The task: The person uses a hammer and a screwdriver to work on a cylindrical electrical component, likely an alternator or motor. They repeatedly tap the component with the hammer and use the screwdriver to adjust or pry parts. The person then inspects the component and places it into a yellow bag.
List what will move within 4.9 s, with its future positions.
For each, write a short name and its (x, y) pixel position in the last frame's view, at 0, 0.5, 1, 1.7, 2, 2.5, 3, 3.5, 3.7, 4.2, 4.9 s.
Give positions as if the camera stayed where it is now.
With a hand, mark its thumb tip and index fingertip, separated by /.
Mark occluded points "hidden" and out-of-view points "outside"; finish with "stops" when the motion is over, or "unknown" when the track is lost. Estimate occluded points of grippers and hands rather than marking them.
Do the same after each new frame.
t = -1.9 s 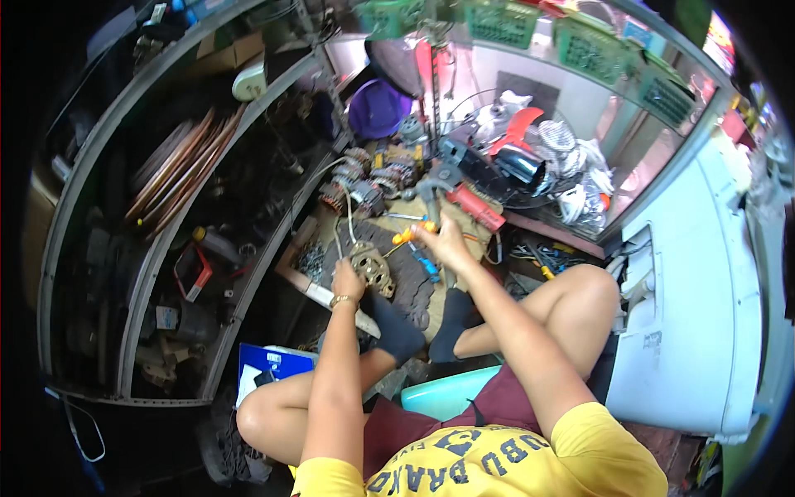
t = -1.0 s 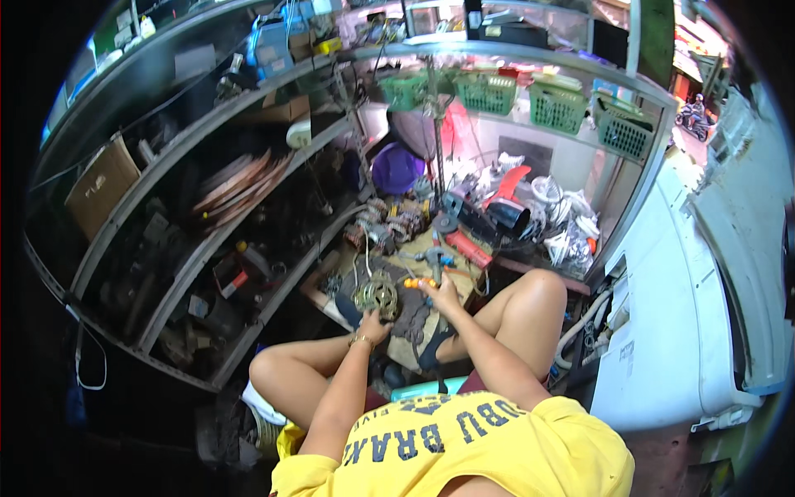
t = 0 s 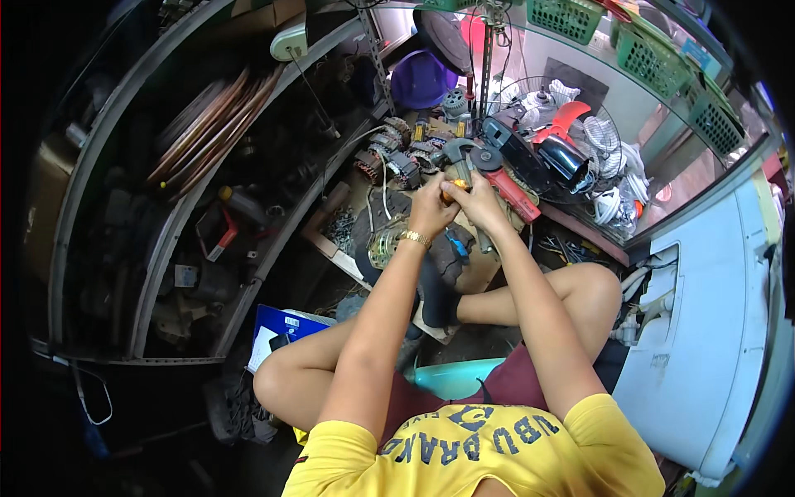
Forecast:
claw hammer: (465, 171) (534, 164) (502, 179) (537, 160) (529, 175) (517, 176) (650, 120) (492, 169) (645, 136) (535, 138) (464, 225)
orange-handled screwdriver: (452, 188) (458, 175) (457, 170) (459, 174) (459, 174) (454, 170) (455, 165) (451, 164) (449, 166) (441, 172) (447, 197)
round motor cover with rotor: (384, 247) (384, 247) (384, 247) (384, 247) (384, 247) (384, 247) (384, 247) (384, 247) (384, 247) (384, 247) (407, 242)
left hand: (459, 207)/(445, 175) (466, 192)/(455, 188) (463, 185)/(451, 182) (465, 188)/(454, 184) (464, 190)/(454, 186) (463, 188)/(452, 183) (460, 182)/(453, 176) (457, 182)/(450, 175) (451, 185)/(444, 178) (448, 197)/(441, 189) (402, 248)/(382, 236)
right hand: (440, 187)/(453, 187) (536, 182)/(528, 188) (551, 194)/(541, 196) (539, 179)/(531, 192) (533, 191)/(525, 203) (520, 191)/(512, 203) (612, 162)/(603, 154) (512, 179)/(510, 189) (596, 153)/(583, 157) (539, 162)/(530, 170) (456, 172)/(453, 174)

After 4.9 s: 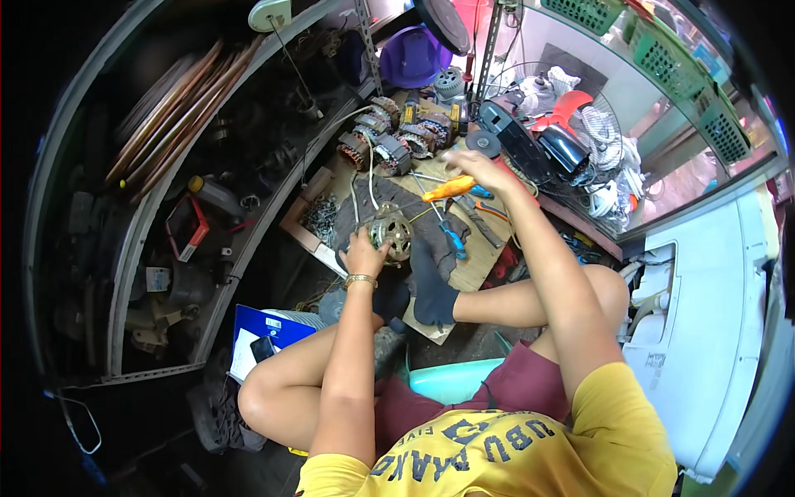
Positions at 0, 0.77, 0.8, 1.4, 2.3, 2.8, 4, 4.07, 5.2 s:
claw hammer: (467, 214) (467, 214) (467, 214) (467, 214) (467, 214) (467, 214) (461, 201) (469, 201) (465, 239)
orange-handled screwdriver: (445, 191) (498, 217) (530, 208) (466, 218) stops
round motor cover with rotor: (391, 237) (387, 242) (420, 231) (426, 244) (366, 211) (373, 230) (362, 225) stops
triangular flanged motor cover: hidden (406, 250) (439, 240) (455, 252) (409, 268) (412, 269) (413, 244) (420, 240) (438, 246)
motor stator ring with windings: hidden (399, 244) (432, 234) (442, 249) (429, 256) (438, 265) (393, 245) (400, 241) (407, 241)
left hand: (386, 244)/(364, 231) (398, 248)/(379, 227) (409, 245)/(390, 222) (417, 255)/(402, 243) (283, 172)/(301, 188) (341, 180)/(342, 195) (414, 262)/(397, 255) (414, 258)/(397, 253) (431, 261)/(410, 256)
right hand: (449, 160)/(444, 161) (512, 234)/(500, 208) (511, 226)/(504, 200) (438, 233)/(457, 212) (455, 258)/(459, 245) (462, 271)/(469, 255) (468, 223)/(470, 205) (469, 223)/(472, 206) (474, 246)/(480, 236)

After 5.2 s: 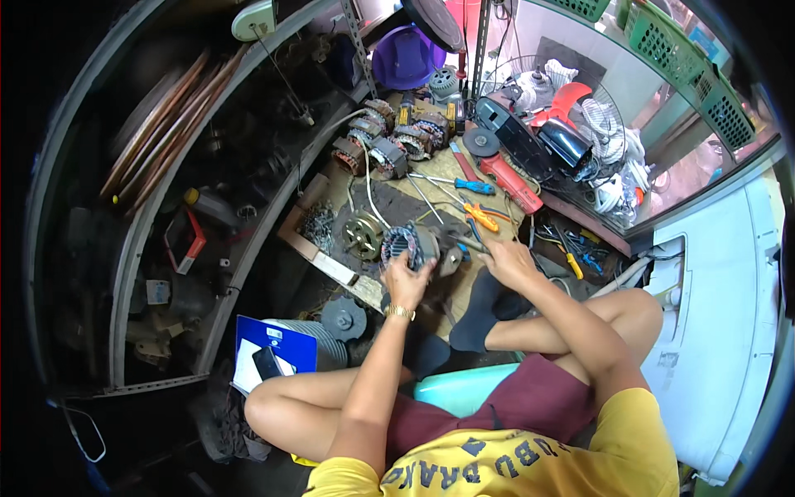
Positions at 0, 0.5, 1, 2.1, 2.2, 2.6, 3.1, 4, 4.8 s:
claw hammer: (467, 245) (475, 215) stops
round motor cover with rotor: (363, 236) (363, 236) (363, 236) (361, 237) (360, 237) (365, 253) (393, 323) (455, 337) (382, 336)
triangular flanged motor cover: (441, 252) (428, 270) (439, 311) (489, 249) (484, 251) (522, 280) (475, 314) (492, 321) (510, 307)
motor stator ring with windings: (409, 247) (393, 260) (398, 259) (423, 253) stops
left hand: (434, 268)/(412, 263) (396, 273)/(394, 266) (405, 270)/(398, 263) (371, 236)/(337, 251) (357, 233)/(340, 244) (327, 263)/(339, 258) (339, 319)/(358, 306) (394, 335)/(412, 331) (335, 340)/(349, 304)
right hand: (478, 251)/(484, 240) (480, 219)/(482, 206) (425, 305)/(447, 285) (492, 264)/(505, 241) (491, 261)/(508, 233) (527, 249)/(493, 244) (500, 278)/(450, 282) (517, 287)/(466, 285) (531, 275)/(473, 269)

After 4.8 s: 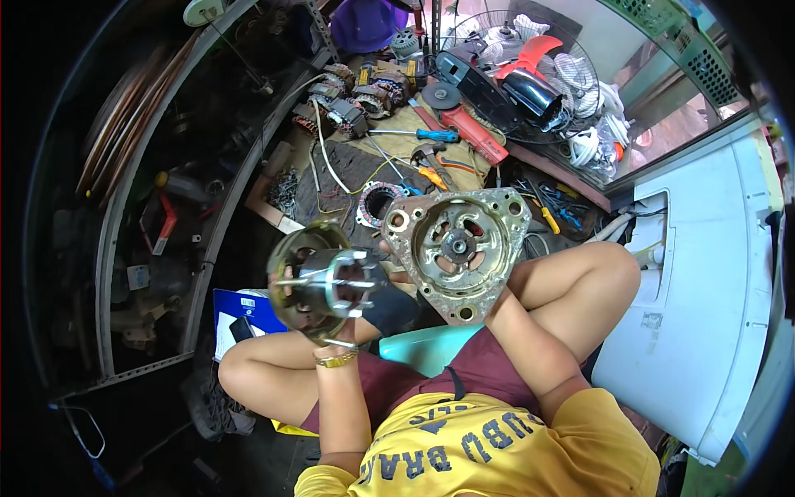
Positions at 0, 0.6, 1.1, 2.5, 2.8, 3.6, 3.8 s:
round motor cover with rotor: (320, 282) (302, 301) (322, 296) (344, 284) (340, 292) (354, 309) (358, 310)
triangular flanged motor cover: (458, 250) (486, 286) (476, 291) (439, 241) hidden hidden hidden
left hand: (282, 291)/(295, 255) (274, 295)/(285, 259) (292, 290)/(308, 261) (302, 283)/(322, 257) (304, 291)/(325, 263) (320, 329)/(340, 277) (319, 321)/(349, 276)
right hand: (476, 213)/(413, 209) (474, 225)/(416, 228) (503, 253)/(434, 231) (463, 225)/(468, 213) (369, 319)/(369, 236) (376, 338)/(369, 281) (385, 343)/(387, 280)

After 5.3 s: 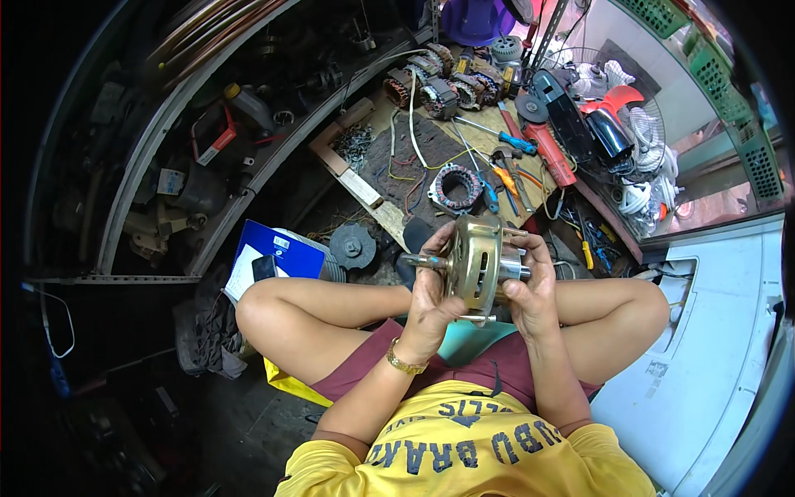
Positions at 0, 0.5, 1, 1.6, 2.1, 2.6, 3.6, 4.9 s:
round motor cover with rotor: (477, 265) (384, 208) (373, 136) (374, 146) (379, 181) (432, 232) (406, 252) (437, 257)
triangular flanged motor cover: hidden (487, 245) (487, 245) (487, 245) (487, 247) (479, 242) (473, 254) (498, 256)
left hand: (461, 291)/(447, 224) (346, 203)/(373, 192) (344, 125)/(361, 129) (354, 140)/(361, 145) (338, 173)/(359, 170) (374, 220)/(398, 227) (345, 245)/(375, 234) (360, 261)/(400, 258)
right hand: (505, 286)/(516, 239) (485, 260)/(494, 219) (477, 223)/(488, 195) (484, 166)/(497, 164) (497, 245)/(507, 229) (480, 257)/(496, 218) (495, 291)/(489, 221) (535, 279)/(511, 210)

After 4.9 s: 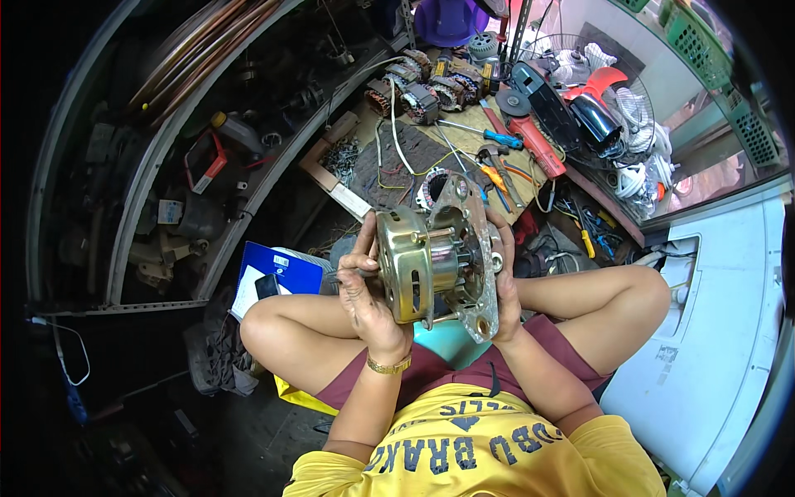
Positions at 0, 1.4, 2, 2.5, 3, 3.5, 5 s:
round motor cover with rotor: (411, 265) (446, 256) (430, 293) (403, 295) (226, 378) (328, 407) (323, 375)
triangular flanged motor cover: (473, 257) (498, 307) (377, 277) (332, 279) (207, 334) (312, 398) hidden
left hand: (338, 276)/(376, 269) (410, 291)/(356, 244) (392, 337)/(321, 261) (383, 358)/(288, 284) (210, 407)/(186, 354) (324, 413)/(292, 397) (326, 416)/(327, 423)
right hand: (510, 278)/(486, 210) (525, 249)/(475, 223) (479, 269)/(449, 253) (460, 271)/(432, 243) (379, 269)/(374, 213) (306, 347)/(313, 333) (323, 355)/(335, 366)

